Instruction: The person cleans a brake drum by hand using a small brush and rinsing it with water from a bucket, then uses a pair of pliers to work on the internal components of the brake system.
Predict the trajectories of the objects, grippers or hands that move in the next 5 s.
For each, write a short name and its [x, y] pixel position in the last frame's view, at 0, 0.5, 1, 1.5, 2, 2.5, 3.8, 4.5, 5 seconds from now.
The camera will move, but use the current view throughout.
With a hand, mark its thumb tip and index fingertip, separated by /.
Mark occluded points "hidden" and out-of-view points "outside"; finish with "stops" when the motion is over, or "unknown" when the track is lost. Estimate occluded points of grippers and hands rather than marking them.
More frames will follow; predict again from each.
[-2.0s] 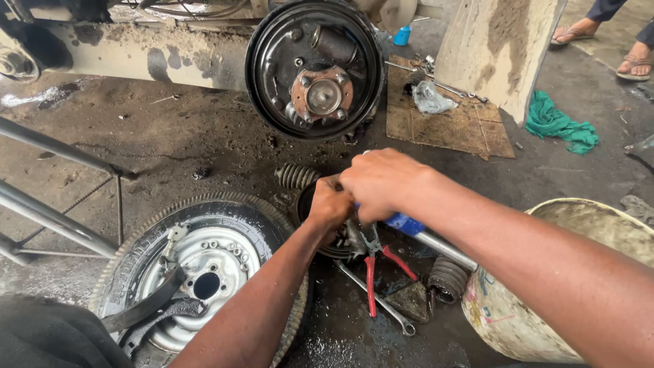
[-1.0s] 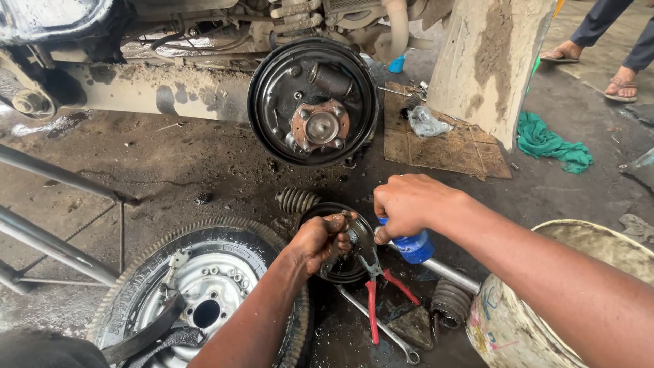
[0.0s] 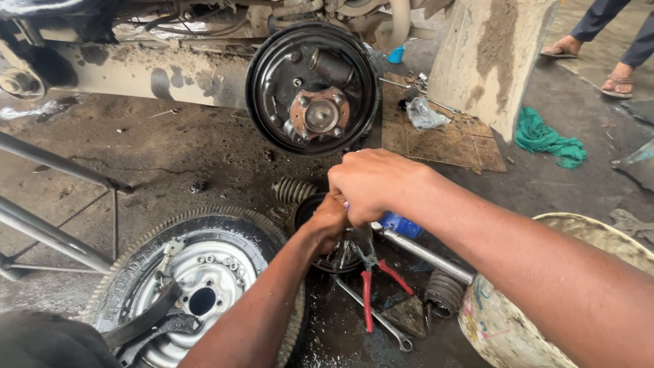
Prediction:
blue plastic cut-off bottle: [403, 225] [410, 227] [427, 235] [421, 237] [400, 231] [400, 216] [392, 246] [530, 231] hidden
long brake spring with wire hook: [340, 254] [332, 258] [340, 259] [343, 254] [327, 260] [332, 239] [211, 244] [213, 238] [213, 238]
left hand: [362, 198]/[365, 203] [344, 176]/[362, 191] [350, 207]/[357, 204] [335, 182]/[361, 201] [364, 205]/[364, 212] [349, 181]/[354, 190] [228, 194]/[235, 193] [325, 218]/[328, 217] [334, 252]/[333, 243]
right hand: [367, 213]/[357, 205] [365, 229]/[379, 204] [389, 236]/[399, 212] [385, 237]/[395, 215] [363, 225]/[363, 210] [359, 216]/[367, 198] [374, 241]/[384, 224] [504, 211]/[518, 198] [504, 304]/[515, 306]

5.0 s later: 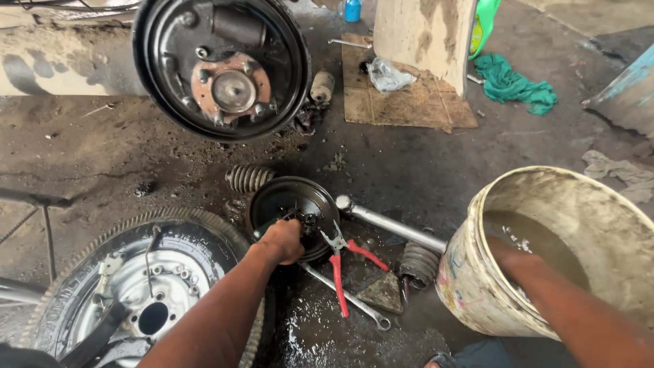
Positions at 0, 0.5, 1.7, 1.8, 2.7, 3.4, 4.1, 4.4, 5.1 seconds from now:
left hand: [293, 244]/[293, 234] [292, 229]/[293, 223] [297, 213]/[292, 211] [290, 201]/[287, 206] [274, 225]/[273, 214] [273, 222]/[271, 220] [284, 223]/[281, 213] [281, 227]/[280, 222] [285, 196]/[290, 204]
right hand: [477, 271]/[489, 271] [468, 258]/[479, 257] [460, 249]/[469, 247] [459, 247]/[468, 246] [465, 247]/[473, 245] [464, 248]/[473, 246] [461, 246]/[469, 244] [459, 245]/[468, 243] [455, 245]/[462, 241]

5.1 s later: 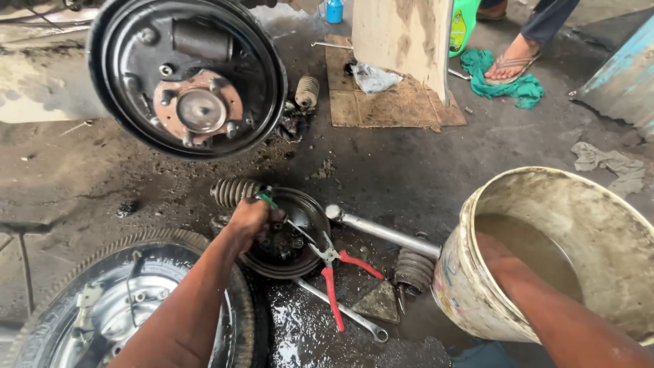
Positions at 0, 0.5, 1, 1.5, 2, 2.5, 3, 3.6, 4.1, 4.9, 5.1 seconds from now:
bunch of small springs and clips: hidden [263, 237] [263, 236] hidden hidden hidden hidden [280, 209] [305, 218] [352, 234] [385, 236]
left hand: [271, 208]/[277, 216] [265, 211]/[273, 213] [272, 216]/[280, 222] [282, 257]/[279, 240] [289, 253]/[282, 235] [273, 217]/[260, 209] [282, 236]/[271, 224] [287, 217]/[273, 218] [284, 230]/[272, 222] [355, 230]/[352, 234] [386, 257]/[373, 245]

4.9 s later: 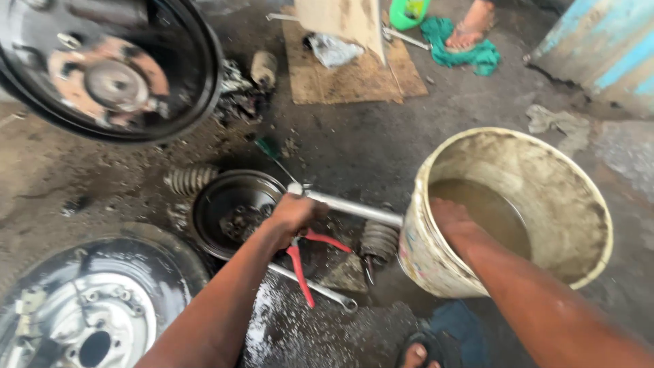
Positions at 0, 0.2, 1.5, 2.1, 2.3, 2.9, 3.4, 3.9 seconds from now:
blue plastic cut-off bottle: hidden hidden [461, 241] [394, 228] [313, 267] [276, 259] [271, 276] [266, 218]
bunch of small springs and clips: [319, 213] [352, 213] [336, 212] [278, 238] [261, 254] [250, 225] stops
left hand: [322, 208]/[319, 213] [354, 234]/[341, 223] [334, 202]/[337, 211] [286, 216]/[289, 226] [288, 233]/[286, 241] [236, 194]/[250, 210] [282, 201]/[283, 205] [258, 183]/[251, 202]
right hand: [422, 219]/[431, 214] [422, 216]/[430, 212] [444, 215]/[448, 210] [373, 215]/[382, 198] [279, 264]/[277, 241] [263, 236]/[262, 222] [220, 270]/[239, 230] [268, 222]/[248, 193]

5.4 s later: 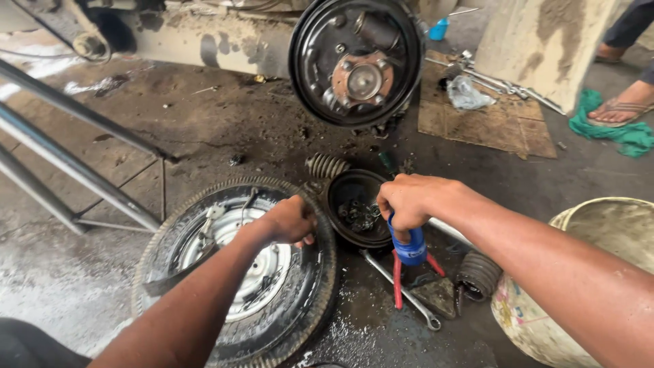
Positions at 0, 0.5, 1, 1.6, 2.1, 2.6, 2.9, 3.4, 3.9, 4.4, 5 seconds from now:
blue plastic cut-off bottle: [409, 243] [413, 220] [421, 233] [418, 232] [419, 233] [421, 232] [435, 235] [451, 251] [458, 206] [455, 238] [452, 222]
handful of small dark metal parts: hidden hidden hidden [368, 210] [368, 210] [367, 210] [366, 211] [375, 203] [384, 193] [398, 221] hidden
left hand: [311, 222]/[313, 224] [351, 205]/[357, 200] [346, 218]/[353, 206] [376, 162]/[377, 170] [342, 223]/[346, 211] [362, 230]/[366, 220] [362, 201]/[366, 210] [415, 215]/[417, 224] [383, 181]/[389, 184] [419, 200]/[418, 207] [389, 276]/[390, 278]
right hand: [409, 240]/[395, 218] [427, 227]/[412, 200] [434, 232]/[417, 213] [427, 235]/[417, 213] [428, 233]/[416, 213] [428, 234]/[418, 213] [433, 230]/[425, 214] [424, 241]/[423, 222] [462, 213]/[453, 184] [434, 225]/[424, 211] [461, 227]/[450, 199]

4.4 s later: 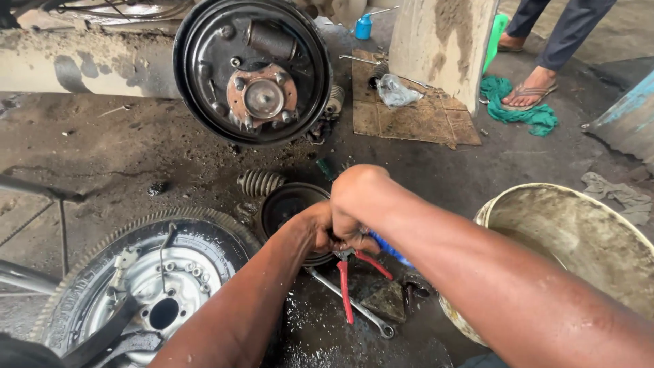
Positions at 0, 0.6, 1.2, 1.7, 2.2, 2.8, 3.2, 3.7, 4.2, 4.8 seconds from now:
blue plastic cut-off bottle: [393, 249] [393, 230] [384, 251] [382, 241] [377, 232] [384, 232] [375, 189] [391, 219] [374, 238] [375, 243]
left hand: [361, 209]/[360, 217] [341, 291]/[343, 292] [320, 238]/[317, 235] [283, 227]/[289, 219] [314, 225]/[315, 218] [325, 202]/[321, 212] [340, 159]/[328, 160] [294, 216]/[298, 205] [295, 228]/[300, 229] [294, 240]/[301, 234]
right hand: [370, 239]/[362, 223] [401, 235]/[389, 206] [391, 253]/[378, 226] [387, 245]/[375, 219] [379, 235]/[371, 213] [358, 226]/[362, 215] [344, 179]/[349, 164] [375, 210]/[378, 191] [362, 231]/[362, 206] [363, 235]/[364, 211]

